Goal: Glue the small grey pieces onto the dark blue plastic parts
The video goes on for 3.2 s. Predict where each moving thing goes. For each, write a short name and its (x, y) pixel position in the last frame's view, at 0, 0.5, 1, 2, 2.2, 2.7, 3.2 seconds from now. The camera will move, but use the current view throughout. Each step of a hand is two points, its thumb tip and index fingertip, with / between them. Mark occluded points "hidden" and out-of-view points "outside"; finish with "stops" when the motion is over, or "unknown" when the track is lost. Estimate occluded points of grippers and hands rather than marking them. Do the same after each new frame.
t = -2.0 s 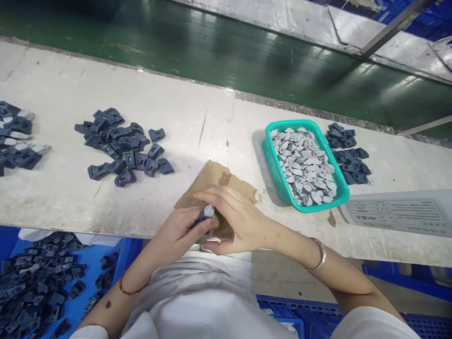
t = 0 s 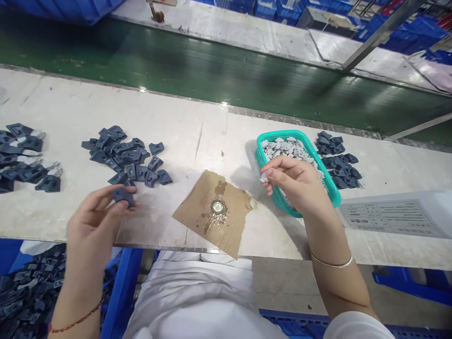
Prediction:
dark blue plastic part: (123, 197) (195, 211) (200, 207) (200, 210) (203, 215) (203, 217) (200, 220)
small grey piece: (264, 177) (232, 194) (231, 190) (216, 205) (221, 202) (211, 210) (208, 213)
left hand: (130, 199)/(124, 191) (198, 215)/(199, 201) (203, 215)/(205, 203) (207, 218)/(208, 209) (210, 220)/(210, 213) (210, 220)/(210, 215) (206, 225)/(209, 215)
right hand: (264, 170)/(264, 175) (229, 200)/(230, 195) (228, 188)/(227, 191) (218, 207)/(220, 209) (220, 201)/(228, 203) (213, 211)/(222, 212) (207, 218)/(220, 218)

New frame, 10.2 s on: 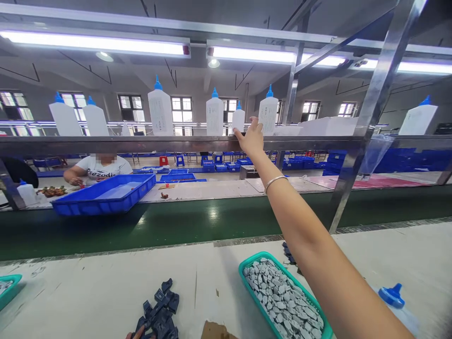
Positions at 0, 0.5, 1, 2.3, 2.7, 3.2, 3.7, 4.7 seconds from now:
small grey piece: hidden hidden hidden (228, 338) outside outside outside outside
right hand: (233, 128)/(248, 119) (257, 251)/(252, 252) (256, 274)/(253, 272) (227, 336)/outside (231, 336)/outside outside outside (229, 338)/outside

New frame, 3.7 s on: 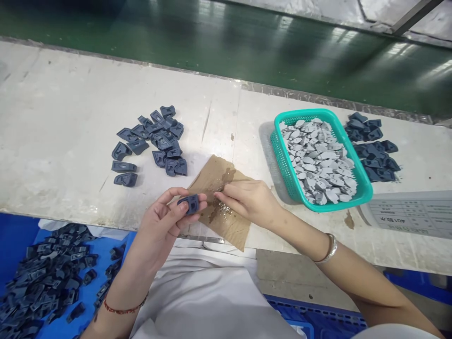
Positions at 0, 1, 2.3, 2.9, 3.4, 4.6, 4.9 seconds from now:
dark blue plastic part: (189, 203) (211, 205) (210, 211) (206, 213) (80, 174) (34, 146) (34, 146)
small grey piece: (235, 188) (239, 185) hidden hidden (96, 162) (51, 143) (51, 143)
dark blue plastic part: (124, 167) (124, 167) (124, 167) (124, 167) (124, 167) (109, 176) (168, 194)
left hand: (192, 201)/(188, 196) (215, 209)/(222, 201) (215, 213)/(209, 229) (214, 212)/(204, 232) (82, 167)/(77, 160) (118, 179)/(108, 166) (171, 196)/(173, 187)
right hand: (218, 193)/(232, 205) (235, 173)/(245, 188) (209, 198)/(219, 211) (202, 196)/(213, 207) (293, 151)/(285, 154) (293, 160)/(298, 154) (300, 156)/(301, 152)

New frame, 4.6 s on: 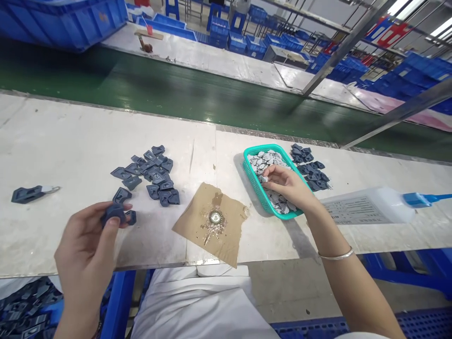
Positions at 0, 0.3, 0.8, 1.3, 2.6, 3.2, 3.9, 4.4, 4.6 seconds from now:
dark blue plastic part: (113, 215) (170, 223) (188, 228) (190, 225) (195, 236) (195, 237) (41, 205) (45, 202) (45, 202)
small grey piece: (265, 178) (266, 178) (228, 208) (215, 214) (202, 229) (205, 231) (57, 196) (63, 194) (63, 194)
dark blue plastic part: (129, 218) (129, 218) (129, 218) (129, 218) (129, 218) (129, 218) (129, 218) (130, 221) (157, 228)
left hand: (124, 216)/(113, 205) (175, 224)/(174, 216) (193, 230)/(195, 219) (192, 228)/(197, 219) (203, 236)/(203, 237) (202, 240)/(204, 239) (75, 208)/(53, 194) (139, 224)/(136, 215) (162, 228)/(158, 222)
right hand: (262, 182)/(265, 178) (265, 180)/(266, 177) (229, 209)/(221, 207) (216, 217)/(213, 218) (203, 228)/(207, 238) (202, 234)/(200, 236) (263, 183)/(259, 182) (269, 185)/(265, 183) (268, 187)/(265, 187)

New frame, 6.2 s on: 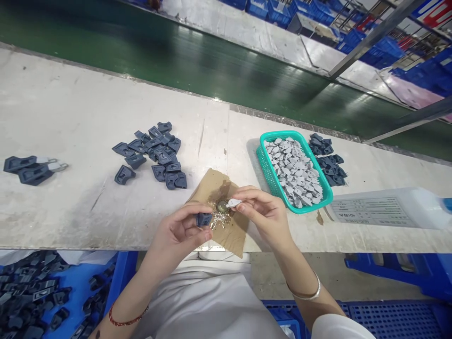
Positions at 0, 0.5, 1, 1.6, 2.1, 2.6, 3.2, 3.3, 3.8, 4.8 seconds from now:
dark blue plastic part: (204, 219) (204, 221) (203, 223) (200, 225) (199, 224) (201, 226) (134, 217) (99, 206) (33, 184) (15, 177)
small grey piece: (233, 202) (227, 209) (221, 215) (213, 220) (210, 221) (213, 225) (144, 215) (111, 202) (35, 172) (41, 172)
dark blue plastic part: (124, 174) (124, 174) (124, 174) (124, 174) (124, 174) (124, 174) (124, 174) (124, 174) (124, 174) (166, 215)
left hand: (209, 226)/(210, 216) (205, 223)/(212, 215) (209, 225)/(216, 224) (204, 224)/(212, 234) (204, 222)/(211, 232) (208, 222)/(205, 239) (157, 206)/(148, 218) (128, 195)/(119, 204) (80, 171)/(73, 166) (174, 217)/(166, 206)
right hand: (236, 205)/(233, 199) (232, 211)/(229, 208) (227, 216)/(220, 214) (226, 222)/(215, 227) (225, 229)/(208, 230) (227, 226)/(217, 241) (282, 187)/(281, 186) (286, 186)/(284, 189) (290, 186)/(288, 186) (227, 208)/(220, 204)

